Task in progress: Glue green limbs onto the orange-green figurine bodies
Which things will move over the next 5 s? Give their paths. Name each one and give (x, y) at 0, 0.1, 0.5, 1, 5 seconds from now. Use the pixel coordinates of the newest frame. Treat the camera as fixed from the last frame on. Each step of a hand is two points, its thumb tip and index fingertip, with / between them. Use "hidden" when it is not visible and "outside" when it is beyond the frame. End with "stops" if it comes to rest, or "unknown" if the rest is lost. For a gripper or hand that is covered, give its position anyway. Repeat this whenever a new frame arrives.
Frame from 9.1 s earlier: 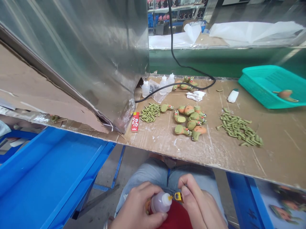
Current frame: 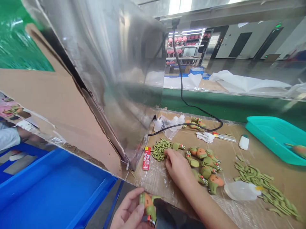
orange-green figurine body: hidden hidden (154, 208) outside outside
right hand: (165, 156)/(164, 156) (165, 158)/(164, 157) (172, 168)/(165, 164) outside (263, 208)/(258, 187)

